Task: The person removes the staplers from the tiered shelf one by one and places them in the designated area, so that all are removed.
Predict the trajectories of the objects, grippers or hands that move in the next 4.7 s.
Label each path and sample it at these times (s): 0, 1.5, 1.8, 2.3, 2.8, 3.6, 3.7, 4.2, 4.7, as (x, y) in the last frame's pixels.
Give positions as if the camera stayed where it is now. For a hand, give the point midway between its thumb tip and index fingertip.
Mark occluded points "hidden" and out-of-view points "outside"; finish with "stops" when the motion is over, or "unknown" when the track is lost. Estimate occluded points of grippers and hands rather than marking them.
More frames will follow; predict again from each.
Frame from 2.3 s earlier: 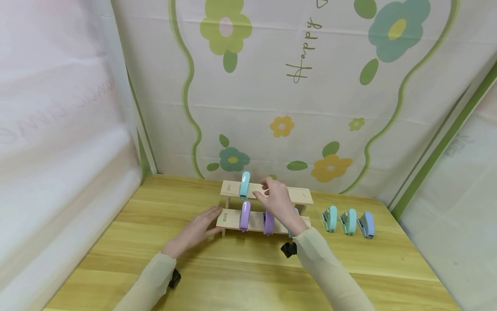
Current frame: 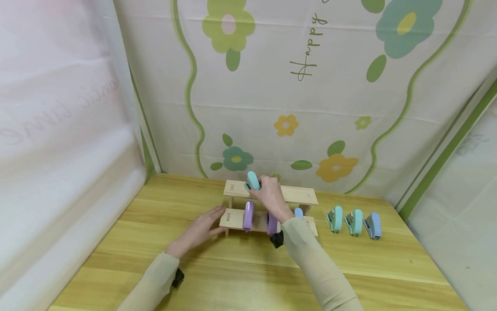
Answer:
light teal stapler: (252, 181) (300, 181) (316, 183) (346, 192) (370, 201) (393, 212) (392, 214) (397, 218) (397, 224)
right hand: (253, 190) (305, 186) (322, 187) (352, 196) (377, 207) (400, 220) (401, 221) (405, 226) (405, 230)

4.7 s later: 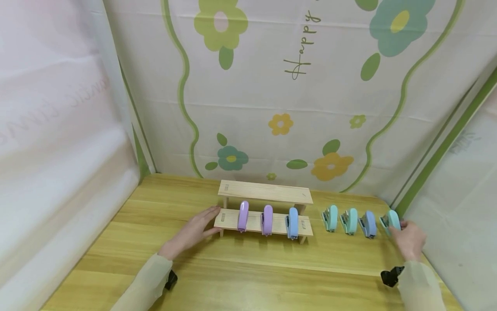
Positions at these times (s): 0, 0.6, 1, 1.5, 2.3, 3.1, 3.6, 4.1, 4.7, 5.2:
right hand: (399, 229) (396, 230) (396, 230) (395, 231) (401, 229) (373, 225) (344, 228) (316, 228) (294, 228) (291, 227)

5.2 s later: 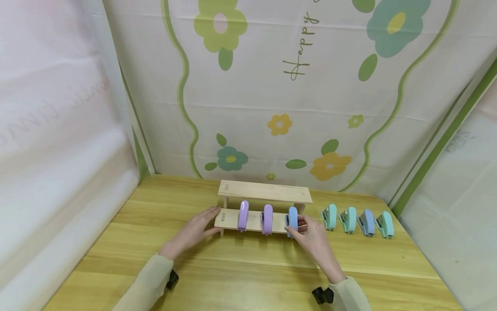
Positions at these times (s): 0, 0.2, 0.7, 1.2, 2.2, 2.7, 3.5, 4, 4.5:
blue stapler: (292, 222) (292, 222) (291, 222) (298, 221) (328, 230) (338, 238) (340, 245) stops
right hand: (291, 226) (291, 226) (293, 226) (302, 227) (332, 235) (342, 243) (345, 251) stops

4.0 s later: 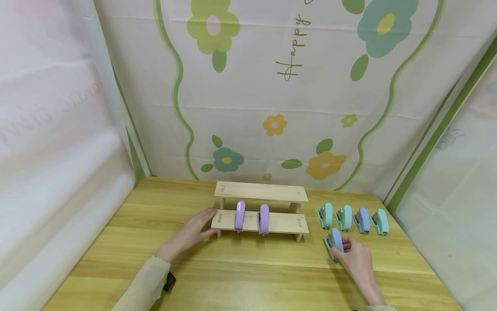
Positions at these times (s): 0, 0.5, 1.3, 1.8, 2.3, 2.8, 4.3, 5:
right hand: (340, 249) (339, 250) (338, 251) (339, 244) (329, 229) (303, 223) (262, 225) (263, 225)

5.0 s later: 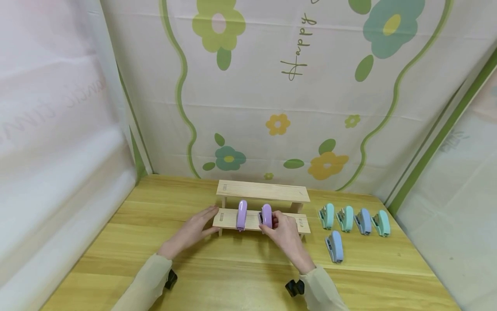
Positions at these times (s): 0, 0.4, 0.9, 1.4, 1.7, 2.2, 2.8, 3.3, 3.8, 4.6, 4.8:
purple stapler: (266, 218) (267, 218) (275, 217) (292, 217) (306, 217) (333, 222) (356, 231) (362, 240) (360, 245) stops
right hand: (265, 225) (267, 224) (275, 224) (294, 223) (309, 223) (336, 229) (359, 240) (365, 247) (365, 253) stops

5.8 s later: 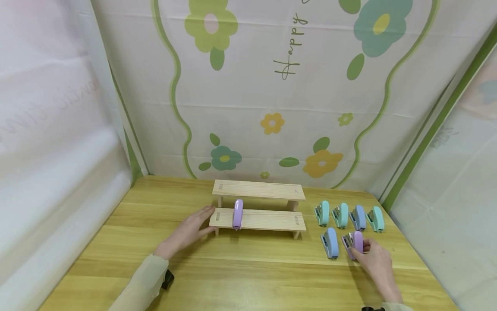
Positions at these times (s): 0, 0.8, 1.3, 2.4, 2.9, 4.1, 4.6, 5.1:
purple stapler: (238, 214) (238, 214) (238, 214) (238, 214) (238, 213) (241, 212) (265, 209) (299, 211)
right hand: (359, 250) (341, 227) (299, 219) (239, 221) (234, 220) (242, 217) (266, 214) (301, 217)

